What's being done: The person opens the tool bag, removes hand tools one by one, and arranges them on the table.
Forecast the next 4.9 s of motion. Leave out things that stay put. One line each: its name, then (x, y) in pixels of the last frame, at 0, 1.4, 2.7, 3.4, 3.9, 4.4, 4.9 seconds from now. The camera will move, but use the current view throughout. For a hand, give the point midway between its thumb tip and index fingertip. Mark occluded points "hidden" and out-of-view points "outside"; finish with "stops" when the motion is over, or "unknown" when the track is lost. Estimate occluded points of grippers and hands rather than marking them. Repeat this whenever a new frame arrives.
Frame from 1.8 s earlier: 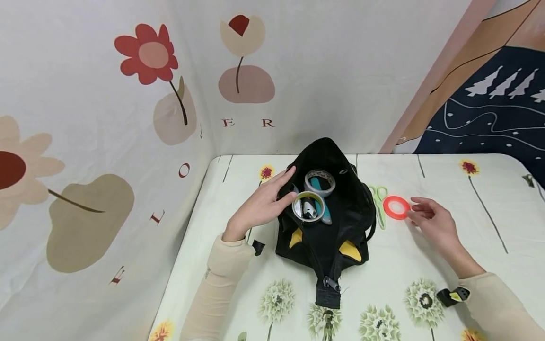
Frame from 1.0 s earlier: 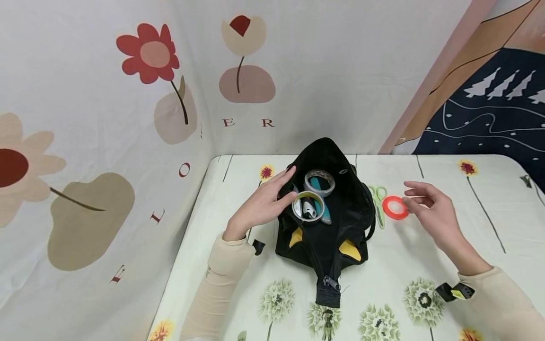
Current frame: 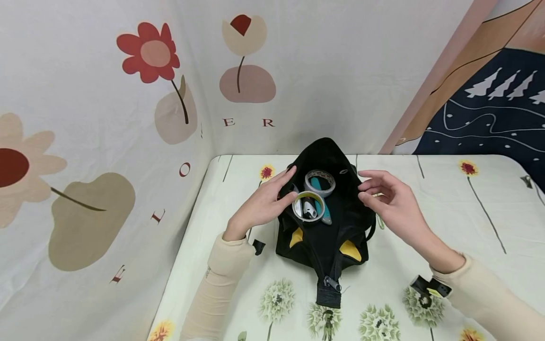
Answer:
right hand: (353, 185) (313, 188) (310, 200) (310, 201) (311, 202) (312, 201) (313, 198)

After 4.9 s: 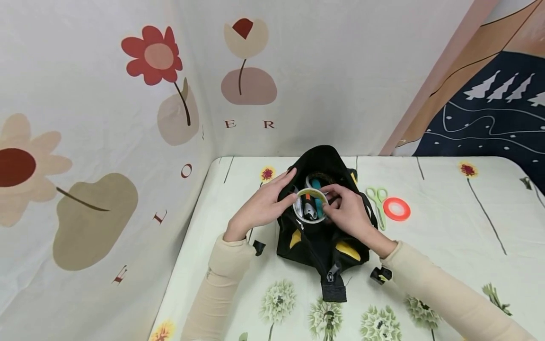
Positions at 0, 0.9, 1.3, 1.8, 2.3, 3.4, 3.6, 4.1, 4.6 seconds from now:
tape roll with yellow core: (311, 206) (322, 195) (326, 193) (332, 191) (363, 187) (412, 195) (420, 196) (433, 203) (435, 206)
right hand: (314, 199) (329, 190) (332, 187) (340, 184) (374, 181) (423, 190) (432, 192) (444, 199) (446, 202)

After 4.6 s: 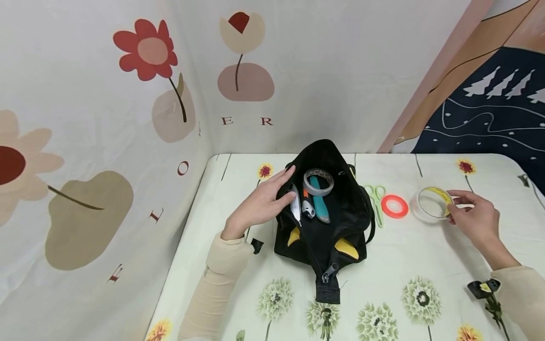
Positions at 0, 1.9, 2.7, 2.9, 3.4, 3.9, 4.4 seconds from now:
right hand: (444, 200) (439, 203) (431, 186) (405, 181) (345, 186) (308, 188) (307, 192)

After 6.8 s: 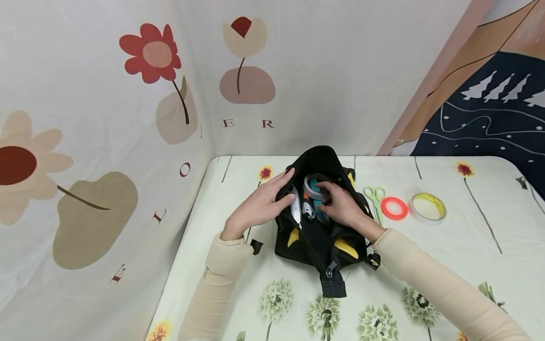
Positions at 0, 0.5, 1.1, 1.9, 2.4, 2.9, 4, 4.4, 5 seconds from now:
tape roll with white printed core: (318, 186) (318, 188) (314, 194) (323, 182) (338, 175) (354, 172) (390, 174) (412, 178) (444, 184)
right hand: (309, 195) (311, 196) (313, 204) (324, 200) (335, 195) (347, 193) (379, 195) (401, 196) (433, 199)

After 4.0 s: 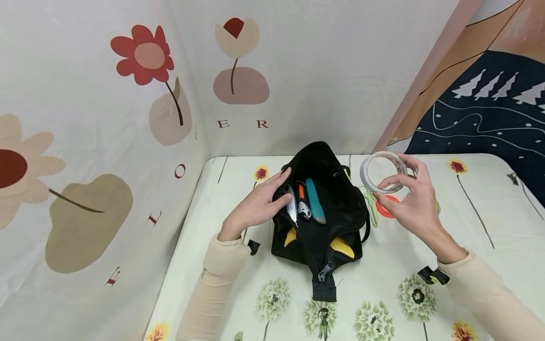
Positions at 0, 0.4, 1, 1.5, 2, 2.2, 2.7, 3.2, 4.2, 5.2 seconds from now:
tape roll with white printed core: (383, 172) (405, 176) (437, 181) (458, 189) (471, 196) (464, 201) (458, 205) (459, 206) hidden (462, 206)
right hand: (373, 193) (394, 193) (426, 197) (446, 201) (461, 206) (459, 210) (455, 214) (452, 213) (422, 173) (323, 174)

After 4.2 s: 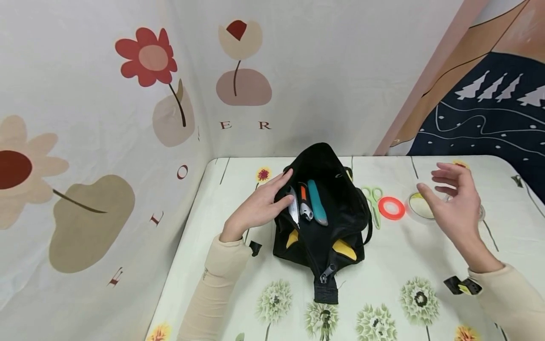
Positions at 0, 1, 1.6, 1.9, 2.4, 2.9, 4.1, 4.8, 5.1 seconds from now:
teal utility knife: (317, 202) (317, 202) (317, 202) (317, 202) (317, 201) (316, 201) (315, 199) (327, 187) (337, 186)
right hand: (425, 174) (325, 175) (306, 186) (306, 192) (307, 199) (308, 200) (306, 199) (321, 190) (332, 189)

